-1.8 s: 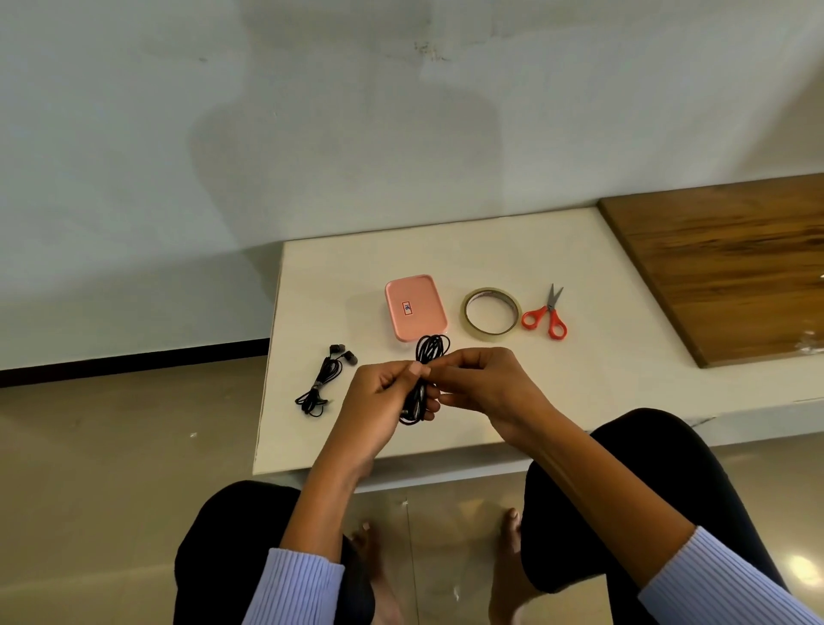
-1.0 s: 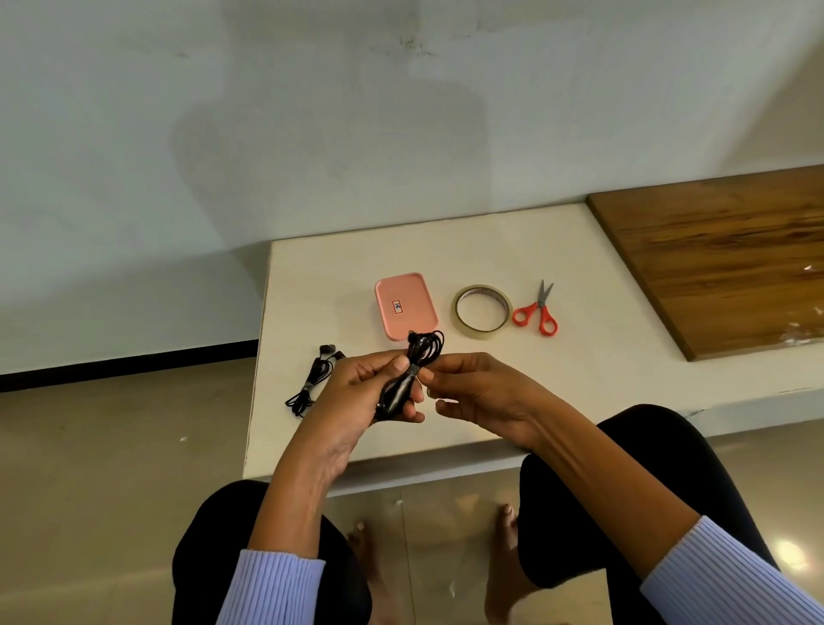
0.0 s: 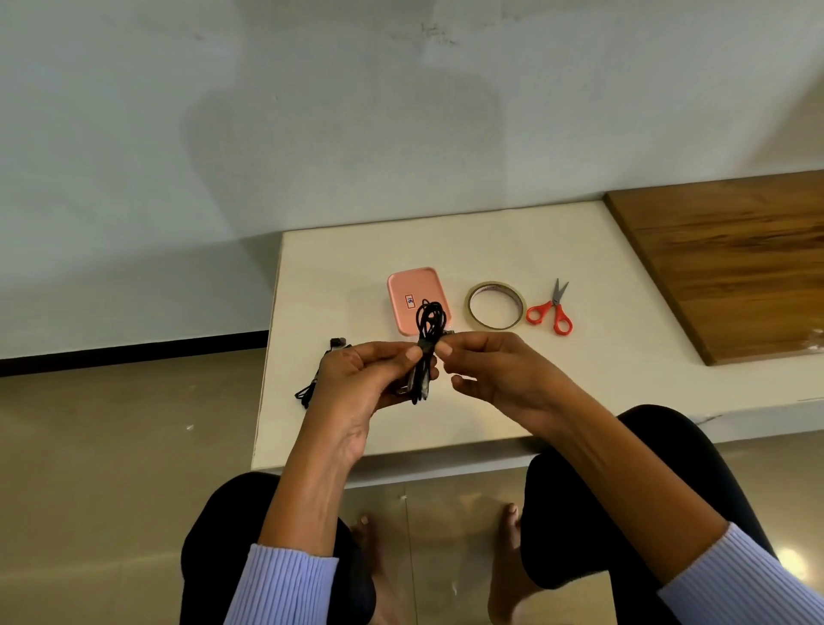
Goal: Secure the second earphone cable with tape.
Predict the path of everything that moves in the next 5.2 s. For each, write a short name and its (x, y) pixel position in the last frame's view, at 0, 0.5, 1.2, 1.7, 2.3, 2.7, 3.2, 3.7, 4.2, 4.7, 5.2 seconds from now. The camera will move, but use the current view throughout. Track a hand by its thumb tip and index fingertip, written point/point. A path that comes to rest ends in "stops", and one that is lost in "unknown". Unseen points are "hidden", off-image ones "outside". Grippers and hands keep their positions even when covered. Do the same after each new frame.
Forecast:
black earphones bundle: (426, 348) (438, 347) (412, 357) (419, 363) (421, 350) (417, 354) (417, 348) (427, 358) (420, 340) (427, 338) (431, 339)
left hand: (419, 356)/(422, 349) (423, 354)/(400, 349) (415, 354)/(429, 360) (417, 347)/(429, 371) (418, 343)/(443, 354) (422, 341)/(442, 370) (421, 343)/(440, 367) (431, 349)/(443, 370) (416, 342)/(437, 361) (424, 336)/(446, 368) (431, 334)/(441, 353)
right hand: (434, 351)/(424, 350) (443, 353)/(432, 353) (425, 358)/(411, 355) (424, 365)/(417, 365) (435, 366)/(426, 359) (433, 363)/(426, 364) (436, 356)/(421, 357) (436, 357)/(432, 365) (438, 351)/(410, 347) (437, 345)/(424, 344) (430, 347)/(433, 356)

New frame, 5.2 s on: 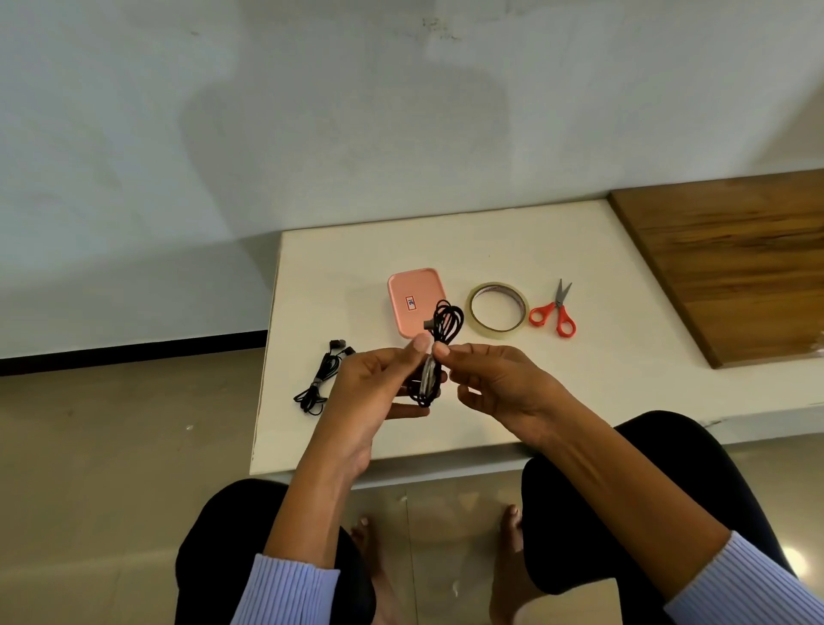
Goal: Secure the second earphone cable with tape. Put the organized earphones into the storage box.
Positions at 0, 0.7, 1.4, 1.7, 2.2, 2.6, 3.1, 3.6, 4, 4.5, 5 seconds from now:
black earphones bundle: (434, 350) (426, 342) (361, 368) (331, 387) (347, 383) (347, 383) (347, 383) (347, 383) (352, 389) (356, 394) (443, 344)
pink box lid: (417, 302) (417, 302) (417, 302) (417, 302) (412, 298) (441, 339) (456, 362) (520, 349) (513, 363) stops
clear plastic storage box: (417, 311) (417, 311) (417, 311) (417, 311) (411, 306) (438, 346) (449, 369) stops
left hand: (433, 340)/(443, 359) (423, 341)/(443, 356) (300, 327)/(312, 338) (278, 325)/(289, 334) (320, 321)/(334, 332) (377, 333)/(386, 353) (391, 322)/(433, 359) (405, 325)/(434, 363) (381, 330)/(407, 354) (317, 349)/(341, 358) (328, 346)/(352, 354)
right hand: (431, 352)/(435, 361) (435, 342)/(407, 346) (386, 375)/(399, 368) (371, 381)/(364, 376) (387, 315)/(391, 298) (415, 377)/(420, 324) (459, 440)/(448, 380) (563, 360)/(541, 350) (533, 358)/(536, 334) (381, 372)/(362, 374) (440, 356)/(449, 337)

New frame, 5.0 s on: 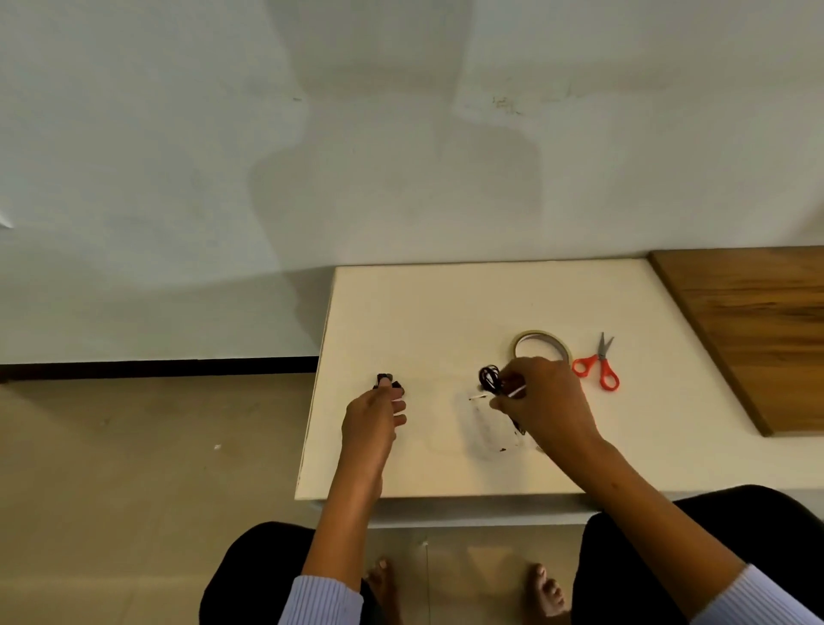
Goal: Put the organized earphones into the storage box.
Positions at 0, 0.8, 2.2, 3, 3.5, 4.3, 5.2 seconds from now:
black earphones bundle: (498, 388) (491, 407) (491, 407) (491, 407) (491, 407) (491, 407) hidden
black earphones bundle: (386, 384) (375, 409) (496, 427) (497, 427) (503, 430) (503, 430) hidden
pink box lid: (558, 408) (558, 408) (558, 408) (558, 408) (554, 409) (551, 391) (501, 406)
left hand: (385, 379)/(406, 389) (351, 390)/(374, 398) (466, 394)/(481, 414) (467, 393)/(482, 411) (467, 392)/(484, 410) (461, 391)/(479, 415) (493, 416)/(478, 406)
right hand: (490, 399)/(498, 381) (390, 393)/(372, 400) (499, 432)/(503, 414) (477, 423)/(484, 432) (532, 407)/(558, 391) (535, 401)/(535, 403) (530, 399)/(526, 396)

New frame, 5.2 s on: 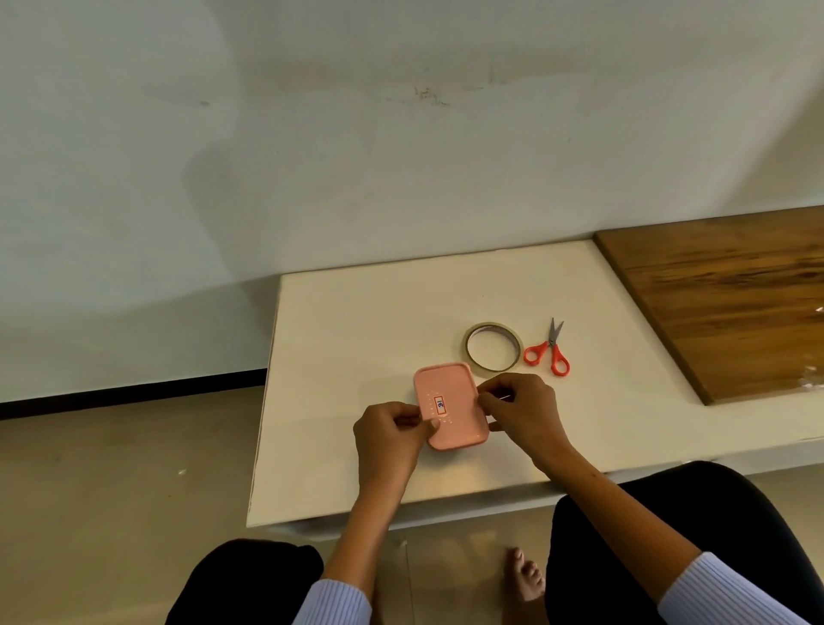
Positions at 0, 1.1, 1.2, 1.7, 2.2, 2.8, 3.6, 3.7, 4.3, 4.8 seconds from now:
pink box lid: (451, 406) (451, 406) (452, 405) (453, 404) (447, 404) (433, 350) stops
clear plastic storage box: (449, 415) (450, 415) (450, 414) (452, 413) (447, 413) (433, 358) stops
left hand: (442, 418)/(427, 408) (439, 411)/(431, 361) (453, 422)/(431, 363) (470, 436)/(432, 366) (471, 436)/(430, 363) (444, 374)/(429, 334) (451, 371)/(435, 338) (452, 372)/(434, 339) (451, 374)/(430, 333) (448, 376)/(426, 331)
right hand: (481, 395)/(476, 392) (464, 391)/(461, 356) (463, 392)/(462, 357) (459, 400)/(460, 354) (469, 418)/(473, 413) (500, 368)/(497, 356) (543, 373)/(541, 362) (542, 375)/(540, 365) (543, 373)/(542, 380) (544, 373)/(538, 377)

